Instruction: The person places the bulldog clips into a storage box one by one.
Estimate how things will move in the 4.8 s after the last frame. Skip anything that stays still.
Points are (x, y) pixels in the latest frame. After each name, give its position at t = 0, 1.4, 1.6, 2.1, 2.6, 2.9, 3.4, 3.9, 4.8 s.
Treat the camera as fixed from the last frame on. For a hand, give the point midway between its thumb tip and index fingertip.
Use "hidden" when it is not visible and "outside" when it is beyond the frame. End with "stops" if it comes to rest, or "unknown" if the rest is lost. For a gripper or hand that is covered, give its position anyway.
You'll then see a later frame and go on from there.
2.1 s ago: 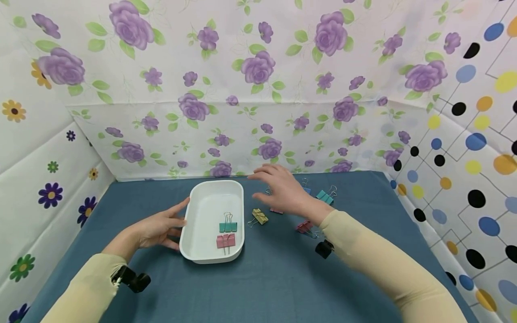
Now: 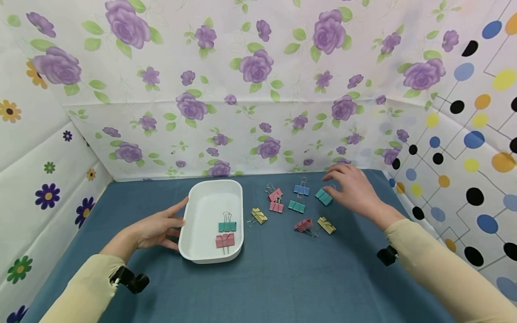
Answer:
right hand: (319, 186) (331, 182) (332, 182) (331, 185) (331, 188) (330, 188) (330, 189) (330, 189) (336, 184)

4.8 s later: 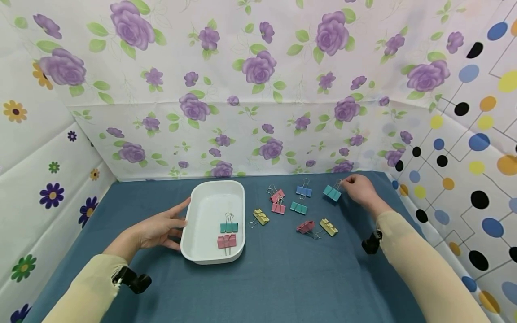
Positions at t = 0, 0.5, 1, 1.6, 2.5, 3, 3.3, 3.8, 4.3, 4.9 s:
teal binder clip: (332, 193) (332, 185) (329, 179) (317, 177) (284, 184) (267, 186) (258, 187) (244, 189) (233, 193) (230, 204)
right hand: (338, 186) (336, 176) (334, 168) (321, 166) (287, 173) (270, 175) (261, 176) (247, 179) (235, 183) (230, 192)

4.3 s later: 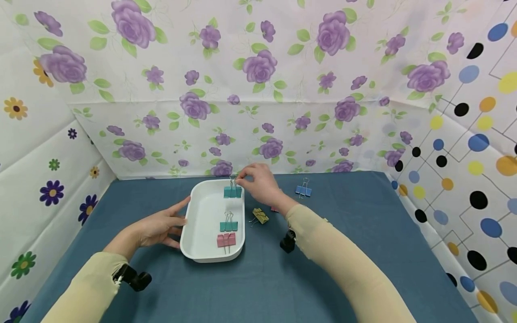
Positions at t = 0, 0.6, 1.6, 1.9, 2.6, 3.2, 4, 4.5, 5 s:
teal binder clip: (233, 192) (230, 203) (229, 207) stops
right hand: (235, 182) (230, 191) (238, 179) (240, 174) (252, 169) (265, 166) (281, 168) (291, 177) (300, 187)

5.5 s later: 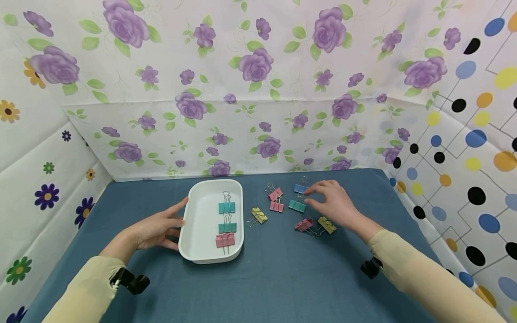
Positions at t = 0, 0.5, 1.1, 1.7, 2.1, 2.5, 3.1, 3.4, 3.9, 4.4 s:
pink binder clip: (304, 224) (304, 224) (304, 224) (303, 224) (303, 224) (304, 224) (303, 224) (301, 223) (300, 218) (300, 209)
right hand: (300, 198) (300, 211) (303, 219) (303, 222) (303, 222) (303, 222) (302, 221) (301, 219) (301, 214) (301, 206)

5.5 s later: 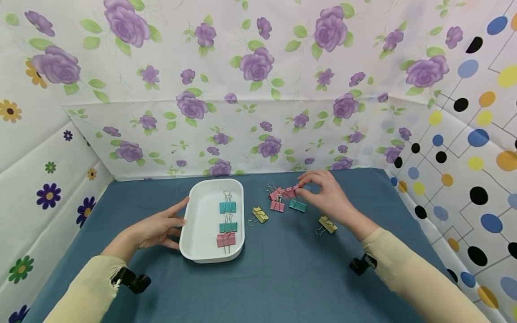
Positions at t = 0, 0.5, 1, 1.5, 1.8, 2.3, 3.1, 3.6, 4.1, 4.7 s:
pink binder clip: (290, 192) (277, 189) (265, 189) (255, 190) (247, 190) (235, 190) (226, 196) (225, 198) (227, 215) (227, 215)
right hand: (294, 190) (282, 186) (271, 186) (260, 187) (253, 187) (241, 186) (232, 191) (230, 194) (230, 194) (234, 188)

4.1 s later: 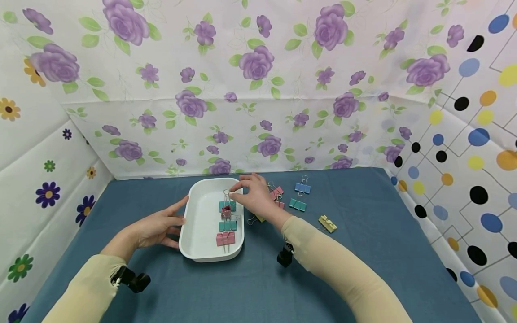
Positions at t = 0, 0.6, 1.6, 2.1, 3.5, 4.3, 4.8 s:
right hand: (229, 193) (234, 187) (243, 180) (252, 180) (275, 177) (291, 178) (301, 180)

